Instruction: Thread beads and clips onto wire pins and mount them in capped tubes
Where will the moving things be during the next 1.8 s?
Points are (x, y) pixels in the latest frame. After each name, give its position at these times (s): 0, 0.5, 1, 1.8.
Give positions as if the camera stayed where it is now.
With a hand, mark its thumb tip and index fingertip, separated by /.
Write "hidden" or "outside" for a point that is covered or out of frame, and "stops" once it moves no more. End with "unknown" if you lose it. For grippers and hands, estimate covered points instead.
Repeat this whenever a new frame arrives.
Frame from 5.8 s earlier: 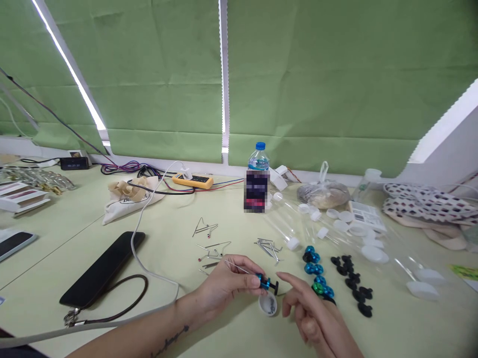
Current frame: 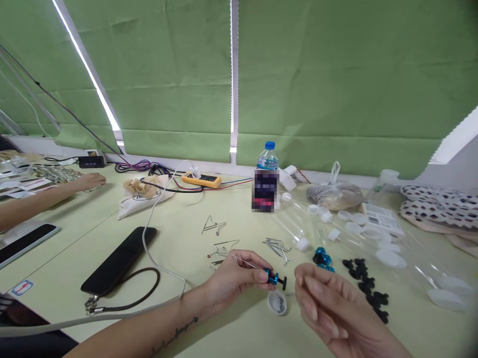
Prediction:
wire pin with blue bead and black clip: (274, 278) (274, 278) (273, 277) (282, 293)
left hand: (271, 276)/(269, 270) (271, 277)/(268, 271) (268, 274)/(266, 268) (279, 293)/(276, 285)
right hand: (306, 275)/(298, 286) (303, 302)/(302, 312) (305, 291)/(302, 305) (288, 307)/(287, 299)

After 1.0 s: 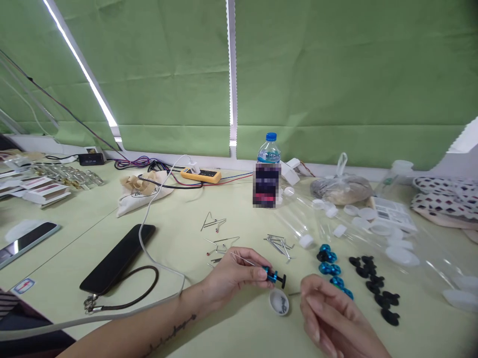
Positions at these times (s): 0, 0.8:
wire pin with blue bead and black clip: (274, 277) (284, 295)
left hand: (269, 275)/(267, 267) (281, 296)/(278, 286)
right hand: (309, 294)/(306, 307) (291, 308)/(289, 301)

